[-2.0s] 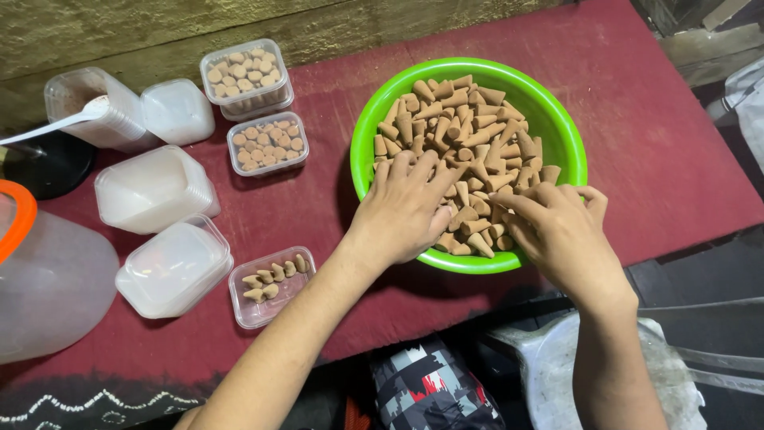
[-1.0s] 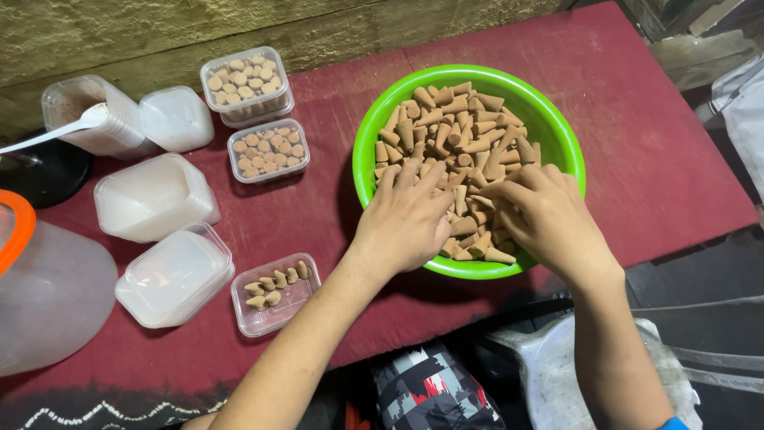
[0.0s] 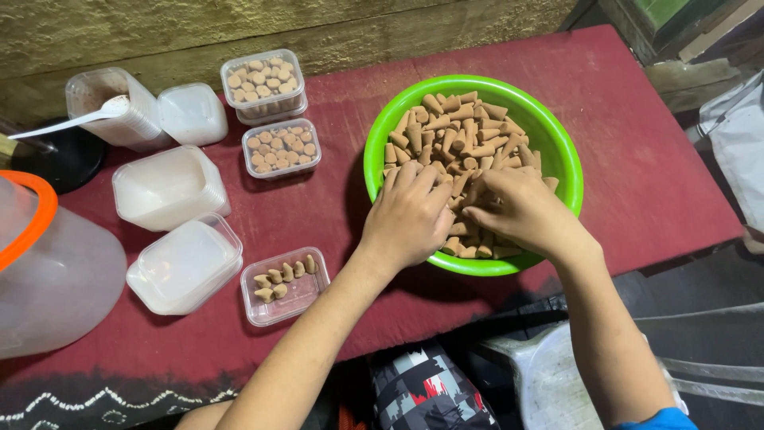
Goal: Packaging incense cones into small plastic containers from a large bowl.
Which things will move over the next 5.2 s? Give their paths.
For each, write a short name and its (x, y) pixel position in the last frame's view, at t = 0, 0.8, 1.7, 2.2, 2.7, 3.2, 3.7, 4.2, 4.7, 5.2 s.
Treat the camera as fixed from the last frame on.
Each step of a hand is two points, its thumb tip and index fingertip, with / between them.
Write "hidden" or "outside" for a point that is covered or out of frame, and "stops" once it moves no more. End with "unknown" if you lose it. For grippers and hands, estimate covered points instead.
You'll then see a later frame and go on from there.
tan incense cone: hidden (422, 235) (315, 298) (290, 280) (286, 282) (291, 279) (291, 279) (288, 289) stops
left hand: (441, 206)/(442, 196) (410, 231)/(411, 247) (299, 291)/(297, 293) (271, 262)/(272, 264) (271, 268)/(273, 271) (273, 272)/(275, 272) (281, 287)/(283, 287) (268, 277)/(268, 273) (271, 275)/(266, 281) (269, 275)/(264, 283)
right hand: (468, 214)/(474, 203) (441, 254)/(442, 221) (321, 309)/(315, 277) (306, 294)/(281, 277) (300, 287)/(290, 273) (300, 280)/(303, 271) (303, 276)/(305, 269) (298, 290)/(291, 282) stops

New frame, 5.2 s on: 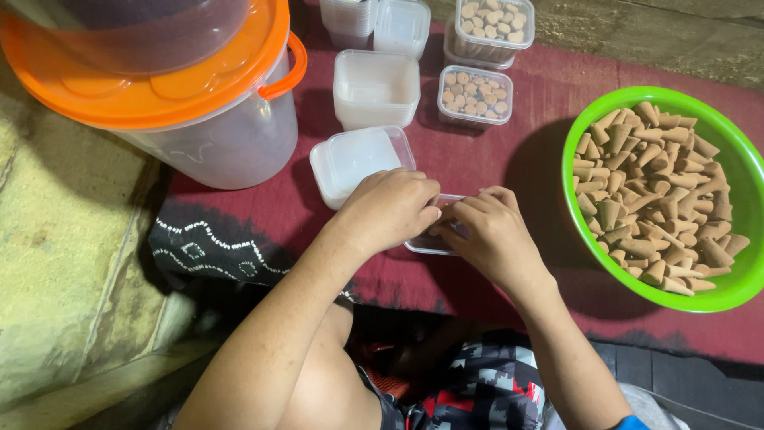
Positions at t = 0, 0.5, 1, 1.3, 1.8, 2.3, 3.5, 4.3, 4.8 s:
stack of translucent plastic lids: (361, 164) (361, 164) (361, 164) (361, 164) (377, 170) (367, 163) (360, 165) (365, 160) (368, 160)
left hand: (436, 207)/(423, 212) (430, 206)/(423, 211) (437, 259)/(462, 183) (443, 260)/(463, 188) (389, 189)/(388, 141) (360, 198)/(358, 132) (360, 202)/(335, 123) (343, 177)/(319, 130) (346, 177)/(321, 132)
right hand: (442, 233)/(445, 223) (463, 227)/(462, 219) (461, 259)/(490, 189) (459, 259)/(484, 192) (477, 242)/(494, 188) (402, 195)/(404, 151) (396, 190)/(389, 154) (409, 199)/(407, 152) (410, 202)/(409, 157)

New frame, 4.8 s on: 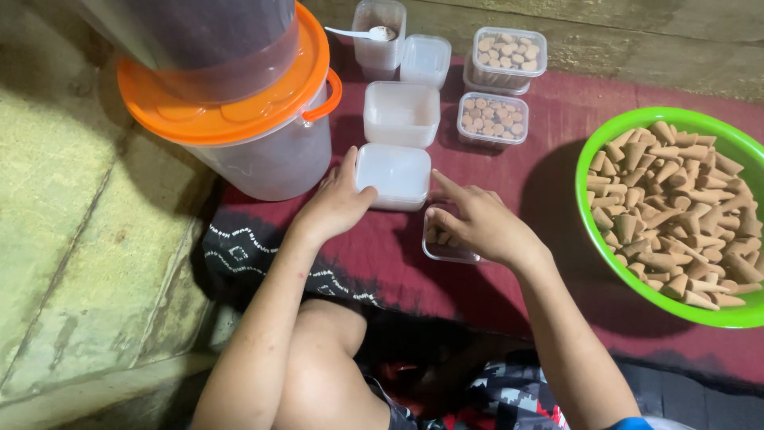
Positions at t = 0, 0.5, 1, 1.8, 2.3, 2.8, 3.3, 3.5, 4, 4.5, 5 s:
small clear plastic container with rows of cones: (455, 235) (455, 235) (457, 237) (473, 239) stops
left hand: (373, 190)/(352, 151) (415, 227)/(398, 235) (430, 245)/(421, 245) (530, 245)/(526, 239) (647, 239)/(650, 229) (629, 242)/(622, 232) (624, 234)/(623, 226) (648, 231)/(641, 223) (662, 232)/(663, 229) (647, 247)/(661, 223) (632, 222)/(659, 201)
right hand: (430, 212)/(430, 172) (482, 267)/(501, 201) (480, 278)/(500, 210) (668, 303)/(660, 277) (742, 252)/(728, 232) (687, 261)/(679, 249) (671, 255)/(668, 248) (676, 254)/(677, 236) (682, 256)/(697, 238) outside/(757, 245) (722, 281)/(698, 254)

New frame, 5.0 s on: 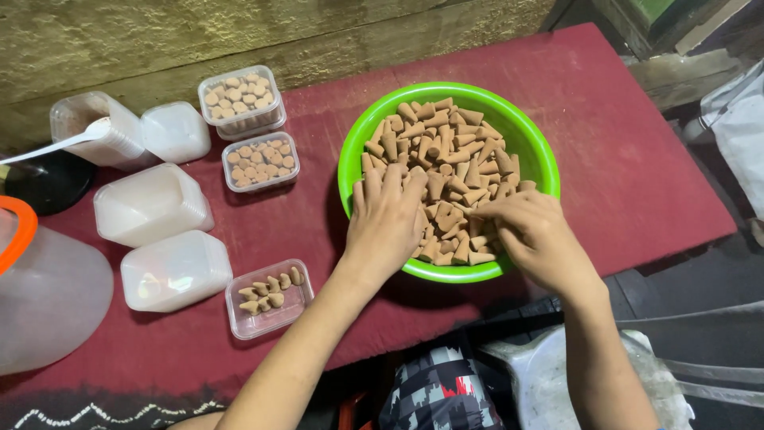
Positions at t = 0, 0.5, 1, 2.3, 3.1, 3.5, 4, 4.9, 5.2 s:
tan incense cone: hidden hidden (474, 205) (295, 298) (292, 290) (289, 293) hidden hidden hidden
left hand: (413, 208)/(422, 181) (440, 222)/(434, 215) (443, 218)/(433, 211) (275, 293)/(271, 303) (257, 280)/(262, 280) (257, 281)/(260, 282) (263, 282)/(267, 281) (267, 287)/(268, 285) (261, 285)/(267, 285)
right hand: (501, 227)/(474, 212) (491, 220)/(477, 206) (470, 223)/(473, 204) (292, 298)/(276, 283) (291, 304)/(283, 287) (300, 305)/(282, 289) (297, 306)/(297, 289) (293, 300)/(288, 285) (294, 297)/(290, 285)

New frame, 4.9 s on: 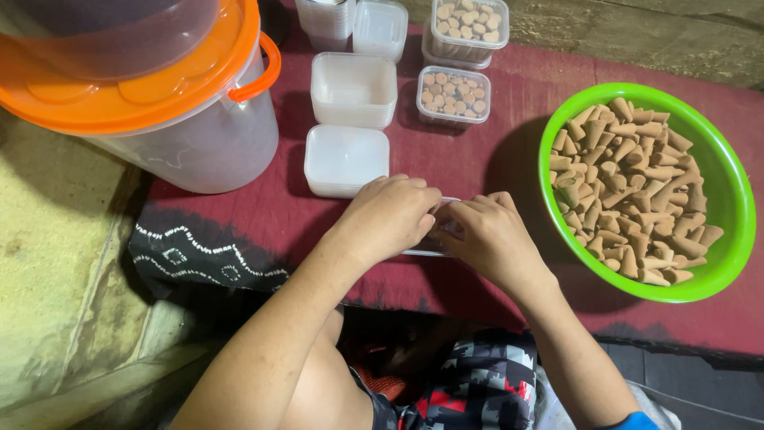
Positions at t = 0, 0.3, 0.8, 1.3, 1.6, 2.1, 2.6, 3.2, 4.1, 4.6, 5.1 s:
tan incense cone: hidden hidden hidden hidden hidden hidden hidden (649, 195) (514, 254) (457, 230) (449, 229)
left hand: (429, 217)/(426, 216) (427, 212)/(426, 214) (434, 210)/(425, 218) (466, 215)/(450, 217) (508, 247)/(523, 219) (598, 189)/(596, 183) (591, 178)/(587, 165) (610, 206)/(632, 188) (492, 257)/(494, 247) (431, 219)/(423, 225) (433, 222)/(425, 224)
right hand: (437, 239)/(443, 223) (438, 237)/(442, 224) (481, 239)/(476, 233) (583, 274)/(574, 268) (664, 269)/(656, 262) (685, 223)/(686, 208) (658, 222)/(655, 204) (648, 232)/(649, 210) (510, 259)/(507, 244) (460, 238)/(457, 227) (452, 244)/(458, 231)

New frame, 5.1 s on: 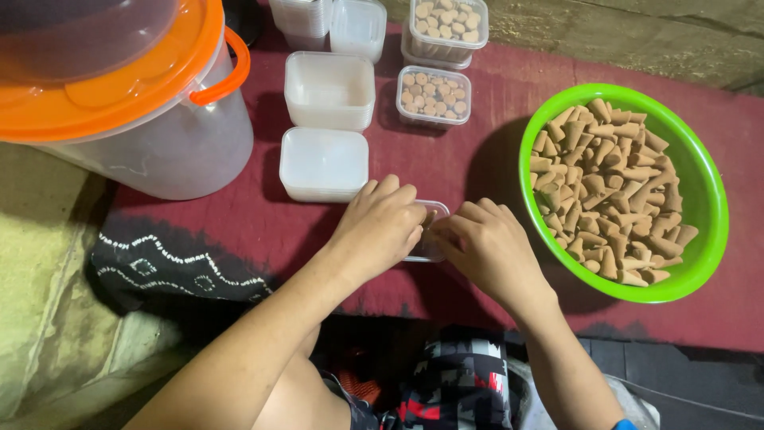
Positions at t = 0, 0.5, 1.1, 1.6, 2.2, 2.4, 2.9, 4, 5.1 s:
left hand: (418, 225)/(410, 227) (422, 223)/(412, 227) (418, 225)/(411, 223) (395, 223)/(386, 208) (382, 257)/(392, 198) (381, 259)/(392, 195) (394, 246)/(390, 188) (392, 246)/(394, 200) (524, 243)/(524, 230)
right hand: (438, 247)/(444, 234) (435, 245)/(441, 232) (436, 241)/(440, 227) (448, 236)/(449, 223) (433, 263)/(447, 186) (427, 264)/(447, 192) (422, 270)/(445, 204) (427, 265)/(442, 211) (661, 215)/(646, 198)

